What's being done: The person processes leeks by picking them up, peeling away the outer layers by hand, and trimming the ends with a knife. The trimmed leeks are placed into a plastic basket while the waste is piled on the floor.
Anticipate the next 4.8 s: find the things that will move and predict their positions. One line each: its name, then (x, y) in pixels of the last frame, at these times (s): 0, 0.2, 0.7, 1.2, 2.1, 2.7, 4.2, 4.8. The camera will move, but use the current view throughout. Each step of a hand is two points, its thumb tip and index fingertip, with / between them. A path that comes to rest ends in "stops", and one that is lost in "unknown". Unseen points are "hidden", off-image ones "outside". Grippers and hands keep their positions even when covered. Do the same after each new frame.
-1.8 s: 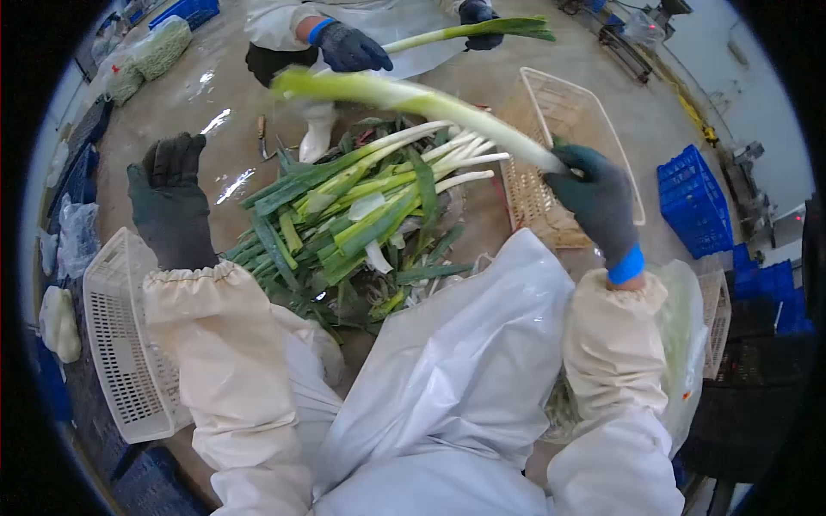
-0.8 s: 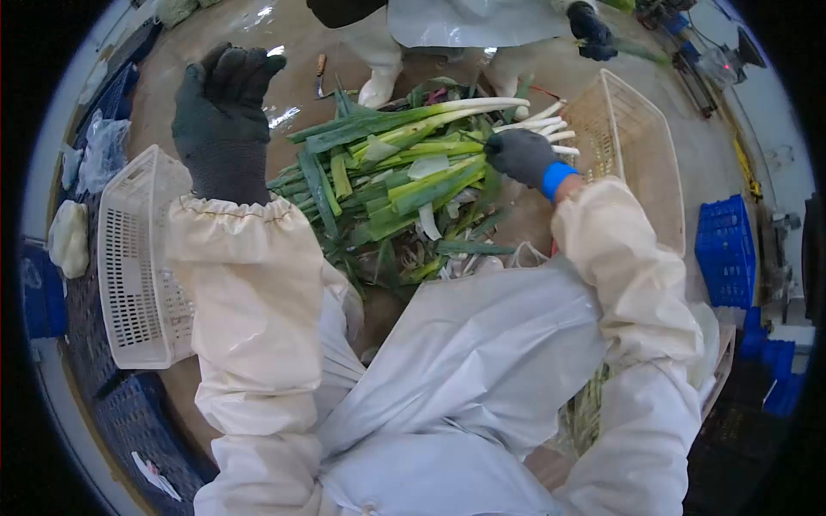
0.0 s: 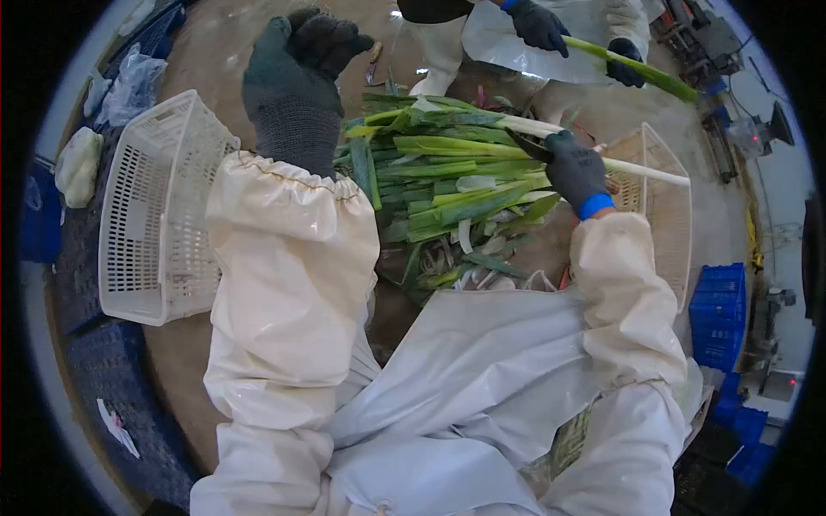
leek with long green leaves: (523, 154) (563, 156) (575, 120) (519, 122) (478, 93) (563, 131) (504, 122) (399, 66)
dark curved knife with wooden handle: (530, 147) (596, 145) (618, 111) (586, 125) (522, 156) (606, 144) (525, 136) (700, 210)
left hand: (270, 32)/(304, 18) (280, 22)/(315, 9) (474, 39)/(493, 96) (507, 94)/(509, 96) (474, 91)/(482, 92) (456, 127)/(460, 127) (525, 117)/(518, 118) (330, 30)/(348, 31)
right hand: (558, 156)/(553, 146) (616, 167)/(613, 153) (597, 152)/(607, 132) (558, 167)/(562, 147) (526, 171)/(536, 156) (560, 175)/(554, 152) (535, 167)/(543, 158) (693, 185)/(682, 177)

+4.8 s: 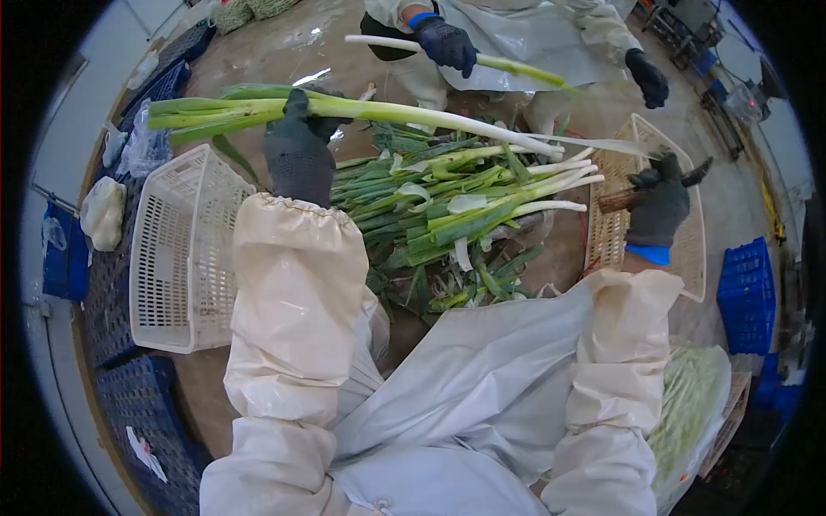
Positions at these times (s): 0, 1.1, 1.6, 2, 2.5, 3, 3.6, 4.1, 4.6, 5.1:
leek with long green leaves: (361, 110) (438, 136) (350, 113) (375, 114) (443, 117) (374, 121) (350, 115) (398, 127) (363, 122) (377, 124)
dark curved knife with wooden handle: (681, 181) hidden (659, 147) (618, 140) (605, 136) (591, 133) (659, 144) (627, 139) (588, 135) (638, 131)
left hand: (296, 91)/(313, 88) (432, 111)/(433, 111) (323, 93)/(329, 94) (369, 98)/(368, 94) (465, 132)/(458, 114) (356, 94)/(347, 92) (319, 85)/(315, 97) (396, 100)/(393, 111) (349, 93)/(345, 101) (370, 97)/(366, 104)
right hand: (668, 157)/(657, 152) (474, 175)/(480, 153) (622, 138)/(618, 131) (579, 142)/(583, 128) (490, 176)/(503, 153) (535, 147)/(549, 150) (621, 146)/(629, 133) (481, 183)/(485, 153) (539, 150)/(544, 147) (598, 148)/(605, 133)

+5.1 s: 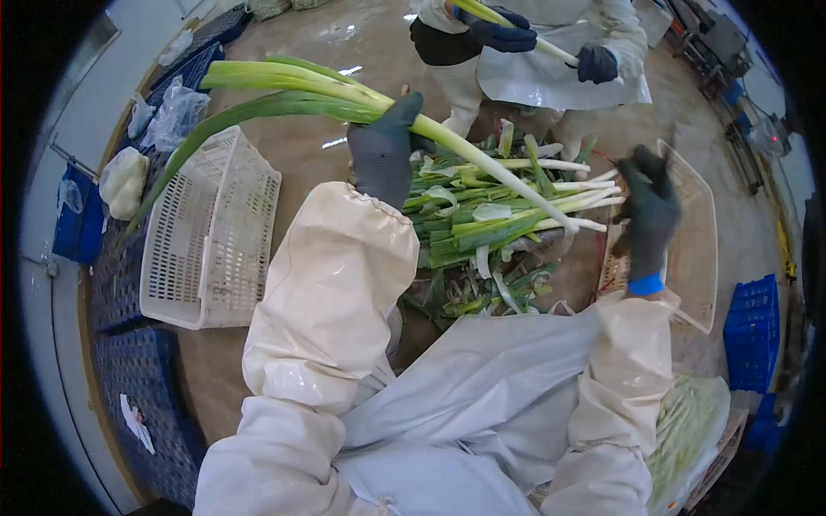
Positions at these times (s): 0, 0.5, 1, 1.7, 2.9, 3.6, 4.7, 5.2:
leek with long green leaves: (419, 124) (472, 123) (503, 158) (530, 183) (515, 153) (520, 181) (435, 140) (479, 119)
dark curved knife with wooden handle: (665, 157) (532, 171) (581, 150) (587, 150) (590, 135) (582, 156) (581, 154) (561, 168)
left hand: (415, 97)/(409, 103) (488, 128)/(476, 113) (526, 184)/(515, 160) (546, 222)/(546, 187) (499, 165)/(537, 229) (497, 151)/(536, 219) (460, 86)/(444, 66) (506, 125)/(485, 118)
right hand: (626, 170)/(634, 156) (504, 199)/(508, 186) (543, 168)/(550, 154) (565, 163)/(553, 171) (565, 148)/(558, 143) (554, 167)/(534, 173) (567, 172)/(563, 153) (554, 188)/(554, 168)

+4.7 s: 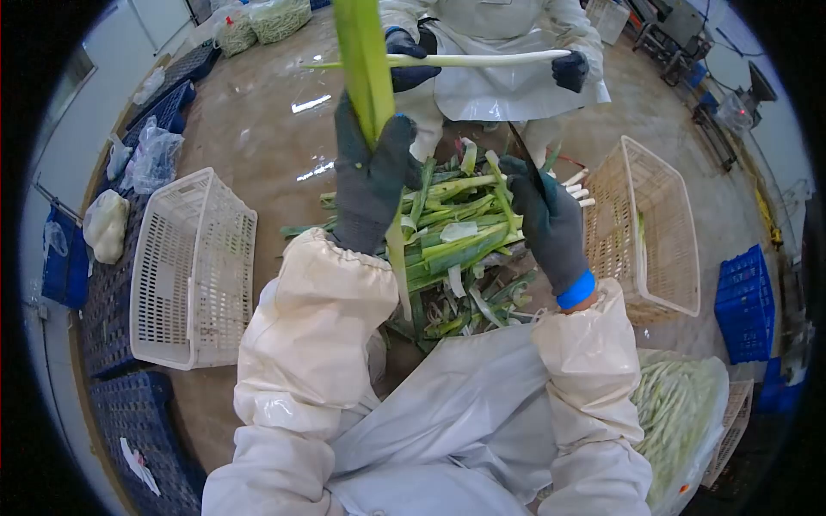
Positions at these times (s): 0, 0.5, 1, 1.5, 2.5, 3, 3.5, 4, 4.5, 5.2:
leek with long green leaves: (383, 174) (425, 147) (474, 189) (374, 134) (294, 188) (417, 159) (724, 219) hidden hidden hidden
dark curved knife with wooden handle: (530, 166) (509, 184) (483, 184) (505, 181) hidden hidden (732, 302) hidden hidden hidden
left hand: (400, 121)/(386, 102) (450, 150)/(431, 146) (475, 207)/(466, 183) (409, 128)/(395, 120) (125, 164)/(165, 148) (251, 97)/(288, 96) (312, 120)/(335, 112) (306, 119)/(325, 115) (293, 127)/(309, 104) (281, 129)/(298, 120)
right hand: (518, 186)/(513, 168) (503, 205)/(502, 185) (492, 207)/(494, 209) (492, 201)/(489, 209) (428, 260)/(438, 235) (522, 228)/(525, 201) (708, 306)/(712, 307) (582, 276)/(580, 262) (499, 240)/(493, 229) (508, 220)/(496, 212)

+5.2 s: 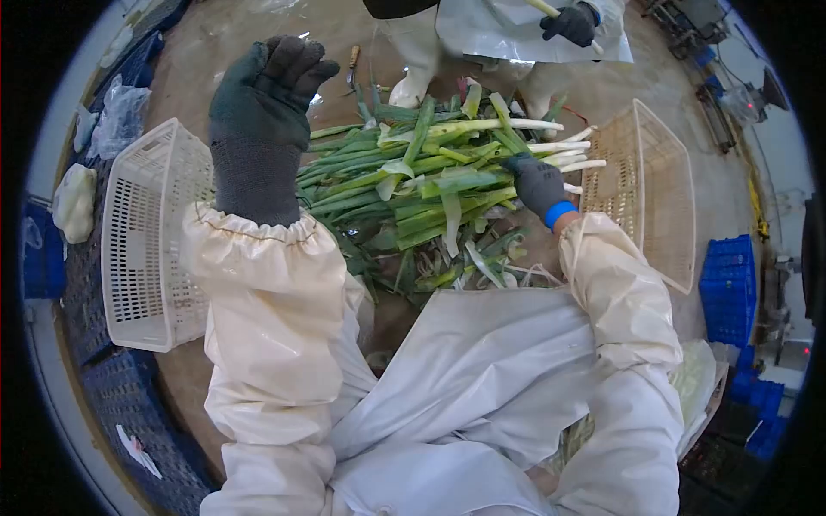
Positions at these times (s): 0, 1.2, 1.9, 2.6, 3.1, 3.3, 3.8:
leek with curved white stalk: (497, 192) (462, 113) (433, 81) (461, 116) (539, 124) (525, 120) (440, 111)
dark curved knife with wooden handle: hidden (563, 118) (483, 158) (527, 150) (576, 131) (565, 135) (515, 142)
left hand: (248, 58)/(272, 44) (403, 52)/(422, 66) (414, 69)/(427, 65) (433, 120)/(446, 118) (462, 152)/(449, 155) (452, 123)/(454, 147) (428, 73)/(442, 64)
right hand: (520, 173)/(506, 163) (544, 137)/(530, 130) (469, 188)/(481, 156) (494, 210)/(473, 198) (538, 186)/(526, 166) (530, 179)/(524, 162) (494, 179)/(491, 171)

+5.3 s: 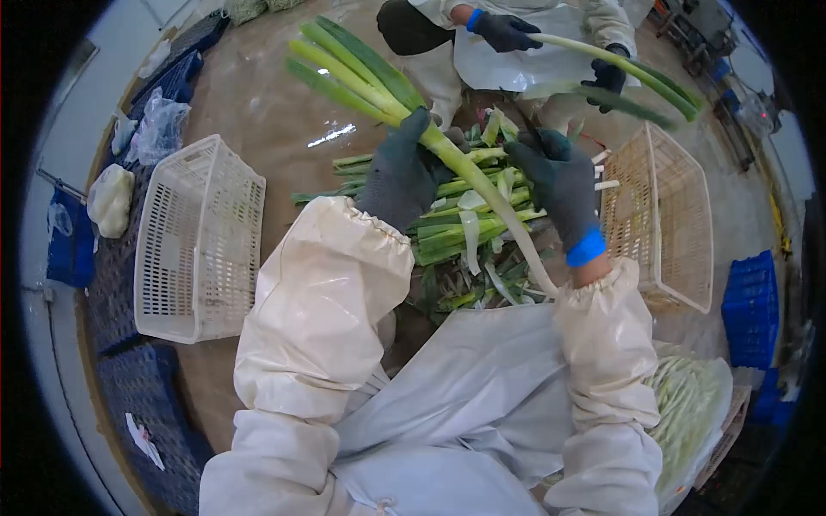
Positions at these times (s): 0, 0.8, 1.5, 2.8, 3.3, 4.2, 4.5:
leek with curved white stalk: (445, 150) (450, 144) (375, 117) (519, 164) (505, 170) (496, 178) (489, 171)
dark curved knife with wooden handle: (533, 135) (569, 133) (720, 220) (580, 124) (574, 130) (613, 129) (568, 130)
left hand: (423, 110)/(435, 116) (424, 107)/(443, 117) (279, 110)/(307, 105) (507, 172)/(528, 205) (485, 146)/(528, 190) (514, 172)/(519, 201) (481, 157)/(511, 185)
right hand: (515, 152)/(520, 139) (529, 140)/(520, 148) (717, 192)/(708, 190) (544, 141)/(543, 133) (537, 148)/(528, 161) (574, 139)/(569, 136) (546, 150)/(550, 144)

